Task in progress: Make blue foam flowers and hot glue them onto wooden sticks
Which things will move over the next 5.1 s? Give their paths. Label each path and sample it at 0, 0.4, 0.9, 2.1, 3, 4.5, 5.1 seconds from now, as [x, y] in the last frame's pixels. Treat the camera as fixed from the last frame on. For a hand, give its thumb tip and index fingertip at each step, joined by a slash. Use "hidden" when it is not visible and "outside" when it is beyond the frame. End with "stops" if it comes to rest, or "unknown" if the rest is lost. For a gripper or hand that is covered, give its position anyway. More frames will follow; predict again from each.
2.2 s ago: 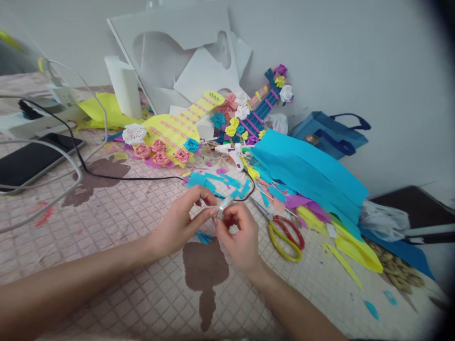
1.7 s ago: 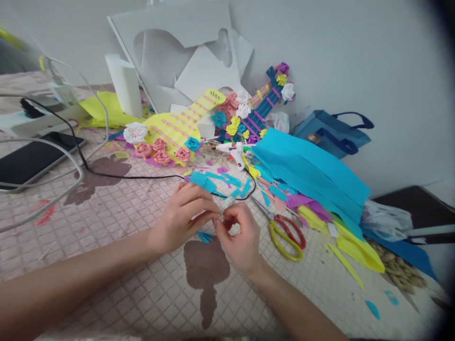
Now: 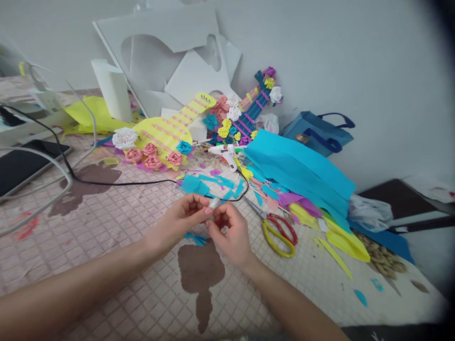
small white tape roll: [214, 204] [259, 182] [257, 187] stops
blue foam flower: [197, 240] [197, 240] [197, 240] [205, 215] [204, 207] [204, 211] [205, 211]
red and yellow scissors: [274, 229] [274, 229] [274, 229] [273, 226] [287, 209] [291, 212] [291, 212]
left hand: [222, 209]/[218, 209] [204, 192]/[199, 196] [195, 230]/[200, 221] [207, 218]/[205, 221] [207, 212]/[206, 215] [212, 216]/[211, 218] [212, 206]/[211, 214]
right hand: [217, 225]/[223, 224] [265, 193]/[265, 190] [270, 194]/[268, 191] [280, 228]/[287, 225] [297, 213]/[302, 211] [217, 216]/[218, 214] [219, 212]/[219, 211]

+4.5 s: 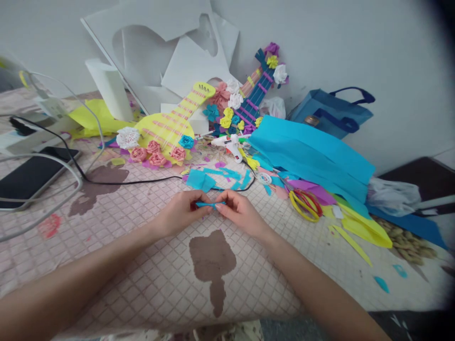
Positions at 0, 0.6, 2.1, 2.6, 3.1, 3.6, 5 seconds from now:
left hand: [219, 209]/[219, 210] [218, 198]/[218, 207] [220, 204]/[224, 205] [219, 210]/[221, 215] [202, 188]/[198, 202] [215, 202]/[218, 204] [211, 208]/[216, 210]
right hand: [224, 208]/[225, 207] [225, 205]/[226, 203] [224, 209]/[225, 208] [225, 211]/[224, 212] [222, 211]/[224, 211] [231, 202]/[228, 200] [231, 206]/[227, 206]

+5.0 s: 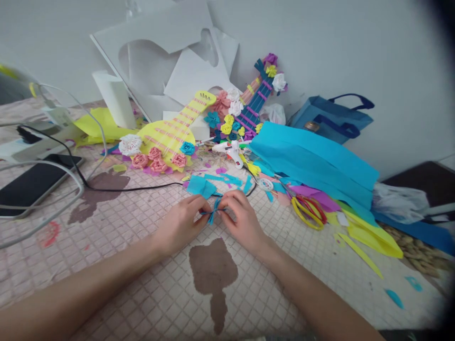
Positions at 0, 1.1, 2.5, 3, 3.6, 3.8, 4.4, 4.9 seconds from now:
left hand: [212, 216]/[216, 218] [215, 218]/[217, 220] [222, 213]/[221, 218] [224, 211]/[219, 224] [223, 220]/[224, 218] [224, 220]/[222, 220] [221, 208]/[223, 213] [217, 211]/[224, 211]
right hand: [232, 213]/[227, 214] [225, 225]/[223, 215] [229, 216]/[226, 204] [229, 219]/[225, 216] [229, 216]/[228, 212] [228, 215]/[229, 211] [230, 214]/[228, 209] [234, 206]/[233, 203]

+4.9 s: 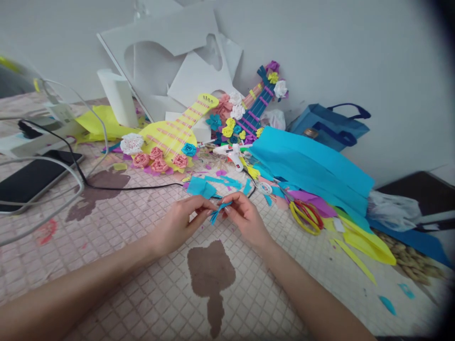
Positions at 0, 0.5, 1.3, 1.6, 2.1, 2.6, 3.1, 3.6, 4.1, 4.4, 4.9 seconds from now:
left hand: [217, 212]/[225, 213] [212, 213]/[218, 212] [214, 217]/[218, 216] [215, 215]/[218, 216] [215, 218]/[220, 218] [216, 222]/[215, 223] [216, 223]/[214, 225] [212, 219]/[218, 212] [213, 223]/[216, 220] [214, 222]/[214, 222] [215, 218]/[214, 222]
right hand: [235, 208]/[234, 206] [233, 206]/[231, 196] [220, 228]/[222, 209] [226, 223]/[222, 209] [227, 219]/[222, 216] [225, 220]/[220, 224] stops

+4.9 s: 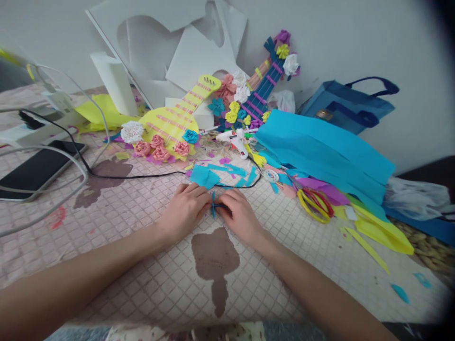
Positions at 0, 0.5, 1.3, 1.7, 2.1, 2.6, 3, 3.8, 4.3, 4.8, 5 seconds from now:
right hand: [226, 208]/[223, 212] [225, 207]/[222, 212] [224, 206]/[223, 212] [227, 207]/[225, 210] [225, 207]/[226, 213] [226, 209]/[223, 210] [225, 208]/[223, 214] [235, 198]/[229, 200] [225, 209]/[224, 215] [241, 194]/[243, 204] [240, 194]/[236, 197]

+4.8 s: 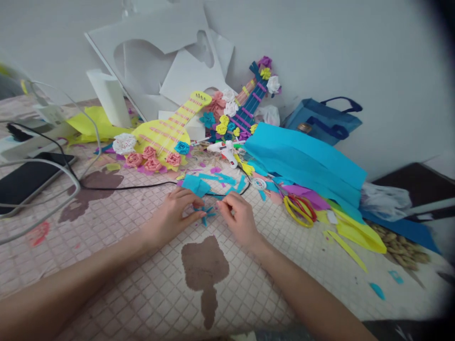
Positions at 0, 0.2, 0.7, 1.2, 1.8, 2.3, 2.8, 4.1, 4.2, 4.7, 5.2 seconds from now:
thin wooden stick: hidden hidden hidden [268, 191] [264, 197] [250, 198] [228, 220] [224, 221] [224, 221] [226, 220] [228, 221]
left hand: [213, 213]/[211, 210] [210, 209]/[210, 212] [202, 200]/[194, 216] [211, 204]/[204, 215] [209, 203]/[203, 213] [206, 206]/[204, 205] [204, 224]/[215, 220] [206, 215]/[206, 217] [206, 214]/[206, 217] [210, 224]/[212, 225] [209, 223]/[211, 225]
right hand: [230, 203]/[232, 213] [230, 203]/[226, 206] [275, 184]/[271, 188] [279, 194]/[279, 197] [277, 198]/[277, 201] [255, 200]/[255, 205] [226, 222]/[227, 225] [224, 225]/[219, 227] [224, 224]/[218, 226] [223, 225]/[218, 227] [219, 227]/[217, 226]

